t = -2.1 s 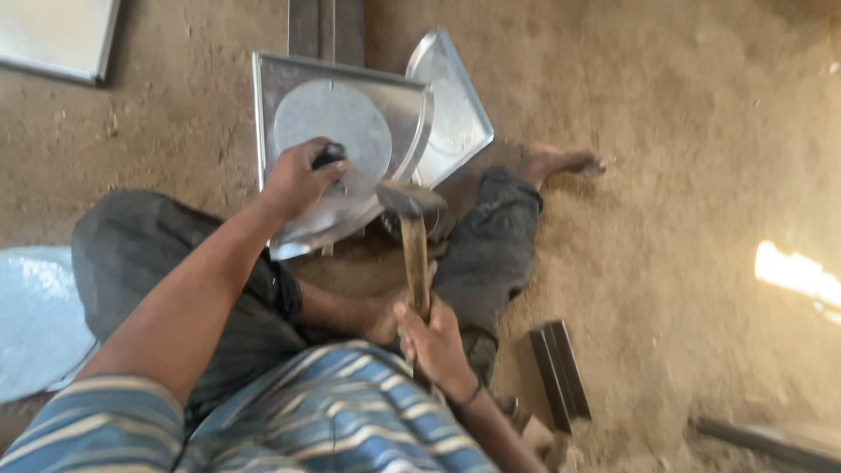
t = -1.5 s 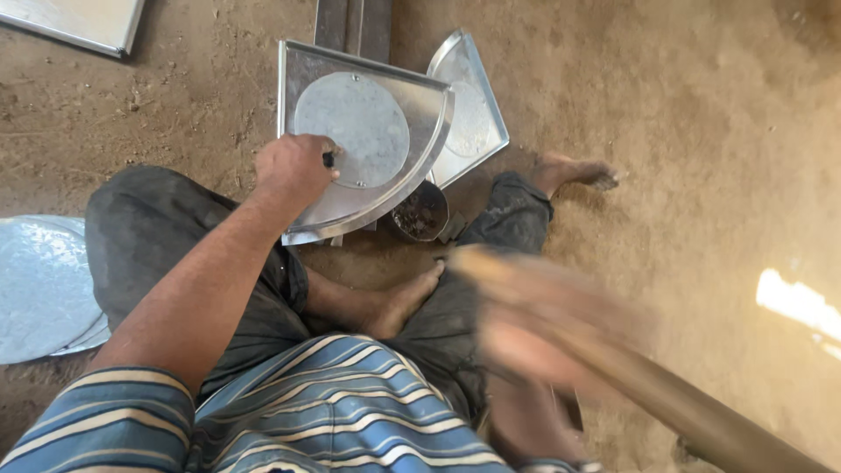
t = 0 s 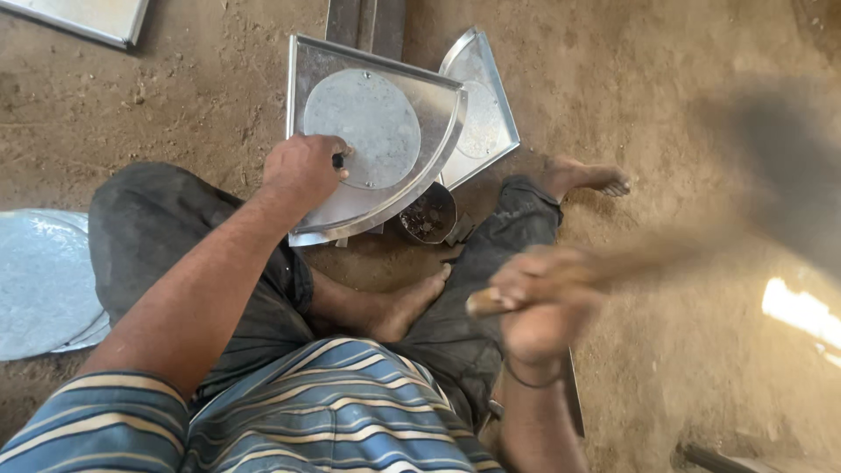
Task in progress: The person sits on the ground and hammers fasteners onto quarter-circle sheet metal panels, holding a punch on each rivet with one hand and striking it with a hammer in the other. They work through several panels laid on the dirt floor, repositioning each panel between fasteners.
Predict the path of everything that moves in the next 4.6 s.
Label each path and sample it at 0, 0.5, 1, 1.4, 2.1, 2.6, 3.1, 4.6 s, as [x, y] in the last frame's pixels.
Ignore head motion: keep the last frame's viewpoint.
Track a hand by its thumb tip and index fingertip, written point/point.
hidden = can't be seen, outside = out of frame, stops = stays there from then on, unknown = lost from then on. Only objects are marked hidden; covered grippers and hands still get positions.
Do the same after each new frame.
wooden-handled hammer: [670, 250] [566, 220] [562, 258] [465, 235] [401, 241] [439, 207] [501, 200] [435, 274]
dark metal punch: [338, 160] [338, 161] [339, 102] [341, 100] [342, 164] [343, 162] [341, 162] [363, 138]
large quarter-circle metal panel with disc: [368, 135] [368, 134] [368, 83] [370, 77] [370, 135] [369, 131] [369, 134] [368, 139]
left hand: [345, 177]/[345, 153] [346, 175]/[346, 153] [347, 124]/[345, 97] [348, 120]/[348, 92] [346, 178]/[350, 153] [344, 176]/[350, 153] [349, 176]/[351, 149] [371, 160]/[364, 144]
right hand: [541, 294]/[515, 288] [486, 263]/[470, 268] [536, 255]/[530, 262] [421, 209]/[430, 218] [409, 246]/[405, 258] [432, 236]/[433, 252] [458, 215]/[443, 233] [425, 298]/[425, 307]

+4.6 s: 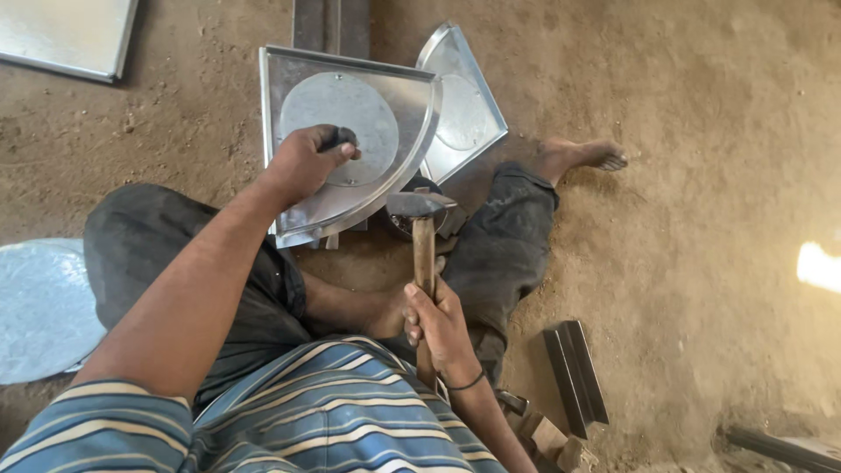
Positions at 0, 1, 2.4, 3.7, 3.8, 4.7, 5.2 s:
wooden-handled hammer: [423, 263] [703, 288] [388, 248] [423, 192] [393, 206] [391, 222] [384, 291]
dark metal punch: [339, 138] [358, 167] [332, 145] hidden hidden hidden hidden
left hand: [348, 158]/[342, 144] [384, 174]/[359, 173] [352, 138]/[346, 140] [330, 155]/[322, 137] [330, 155]/[321, 138] [328, 153]/[323, 134] [358, 167]/[336, 142]
right hand: [415, 287]/[416, 296] [642, 301]/[582, 262] [398, 258]/[383, 275] [418, 215]/[427, 207] [398, 227]/[414, 229] [398, 233]/[397, 248] [387, 314]/[394, 296]

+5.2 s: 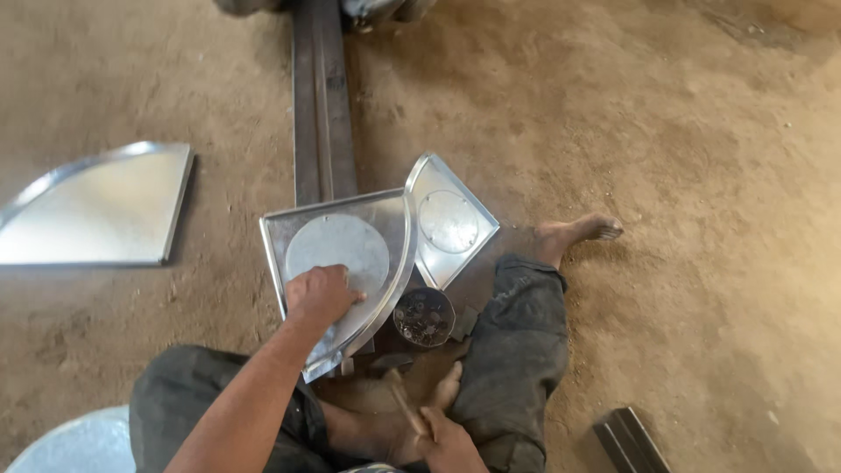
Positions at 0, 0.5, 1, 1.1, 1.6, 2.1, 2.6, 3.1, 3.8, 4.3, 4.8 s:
wooden-handled hammer: [410, 410] [424, 422] stops
large quarter-circle metal panel with disc: [339, 267] [336, 272] [336, 272] [336, 272] [336, 272] [339, 272] [338, 292] [342, 294] [349, 242] [342, 251] [346, 263]
left hand: [364, 296]/[343, 277] [320, 270]/[319, 286] outside outside/[337, 467] [305, 439]/[307, 437] [268, 300]/[284, 280] [285, 346]/[286, 326] [291, 355]/[286, 342] [351, 303]/[333, 302] [347, 311]/[328, 310] [339, 342]/[328, 334]
right hand: [416, 435]/[422, 413] [483, 305]/[485, 294] [435, 317]/[432, 320] [438, 315]/[436, 317] [434, 306]/[432, 305] [431, 303]/[430, 300] [424, 305]/[425, 302] [426, 297]/[429, 300] [363, 322]/[363, 317] [388, 313]/[384, 308] [393, 319]/[389, 324]

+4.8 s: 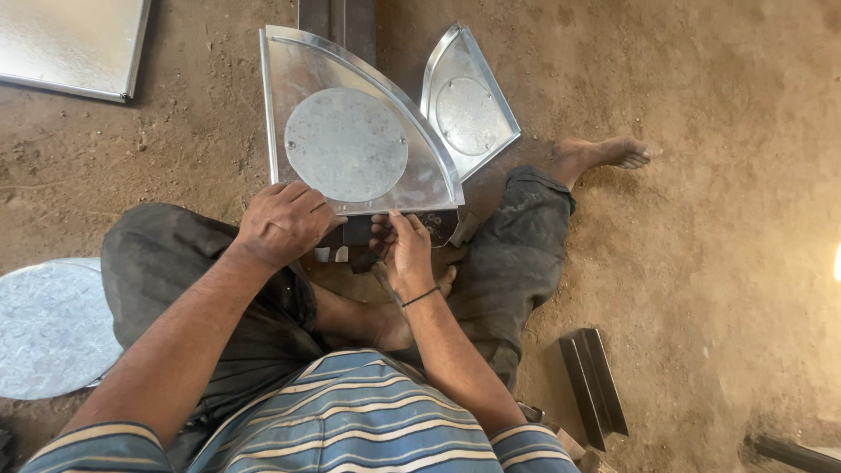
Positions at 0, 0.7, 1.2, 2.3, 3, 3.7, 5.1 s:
wooden-handled hammer: [388, 286] [417, 302] [407, 249] [389, 248] [444, 272] [747, 345] [695, 376]
dark metal punch: hidden hidden hidden [335, 334] [347, 278] [362, 178] [360, 182]
left hand: [335, 225]/[325, 214] [336, 224]/[334, 204] [333, 214]/[331, 212] [339, 353]/[348, 330] [357, 286]/[365, 277] [367, 197]/[364, 181] [366, 197]/[365, 181]
right hand: [395, 211]/[389, 215] [422, 339]/[427, 336] [405, 282]/[402, 284] [382, 278]/[393, 288] [424, 317]/[430, 317] [715, 354]/[639, 322] [562, 344]/[541, 316]

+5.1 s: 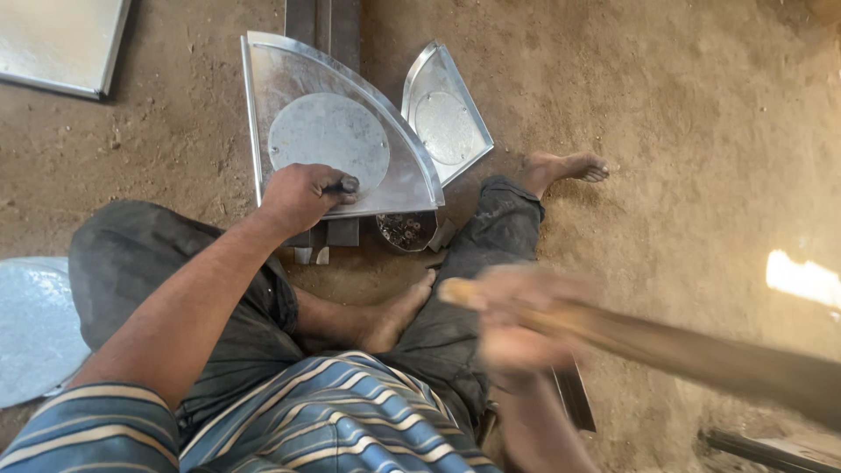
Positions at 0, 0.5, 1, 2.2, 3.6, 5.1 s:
wooden-handled hammer: [657, 348] [420, 284] [609, 373] [374, 258] [381, 248] [468, 193]
dark metal punch: [343, 185] [321, 212] [315, 225] hidden hidden hidden
left hand: [349, 200]/[348, 184] [331, 214]/[321, 205] [320, 228]/[313, 220] [321, 221]/[319, 216] stops
right hand: [543, 326]/[523, 303] [416, 323]/[412, 334] [483, 323]/[478, 299] [382, 274]/[381, 285] [390, 266]/[398, 286] [443, 239]/[438, 269]

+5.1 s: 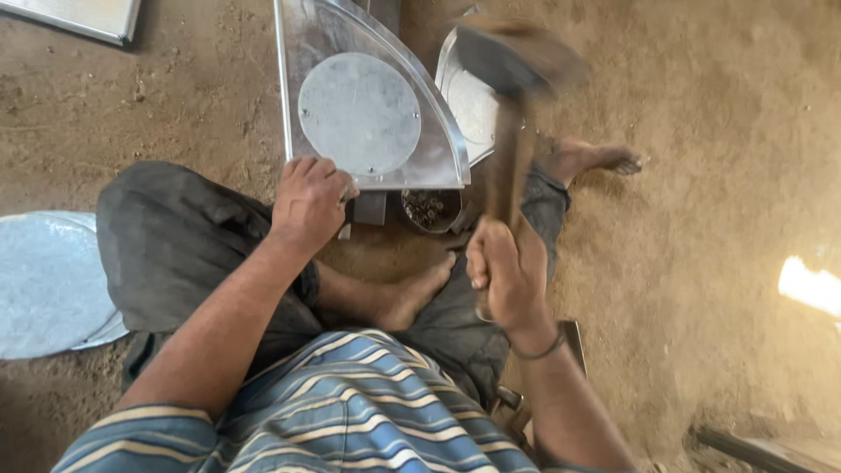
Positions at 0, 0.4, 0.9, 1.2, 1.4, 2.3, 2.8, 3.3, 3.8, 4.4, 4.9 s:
wooden-handled hammer: [506, 177] [445, 220] [448, 233] [455, 204] [424, 230] [546, 230] [532, 215] [542, 209] [450, 254] [524, 230] [469, 218]
dark metal punch: hidden hidden hidden hidden hidden [372, 153] [370, 141] [368, 142] [375, 140] [368, 158] [351, 134]
left hand: [342, 195]/[346, 189] [342, 194]/[346, 191] [346, 195]/[343, 190] [342, 194]/[346, 190] [354, 187]/[344, 182] [381, 169]/[383, 152] [385, 161]/[385, 144] [386, 164]/[388, 149] [387, 146]/[385, 139] [376, 176]/[373, 156] [366, 142]/[365, 135]
right hand: [475, 224]/[465, 253] [434, 262]/[429, 274] [440, 247]/[431, 272] [445, 240]/[433, 267] [417, 261]/[417, 276] [527, 282]/[505, 270] [523, 269]/[501, 286] [511, 264]/[496, 274] [435, 279]/[437, 292] [502, 285]/[488, 290] [466, 253]/[458, 262]

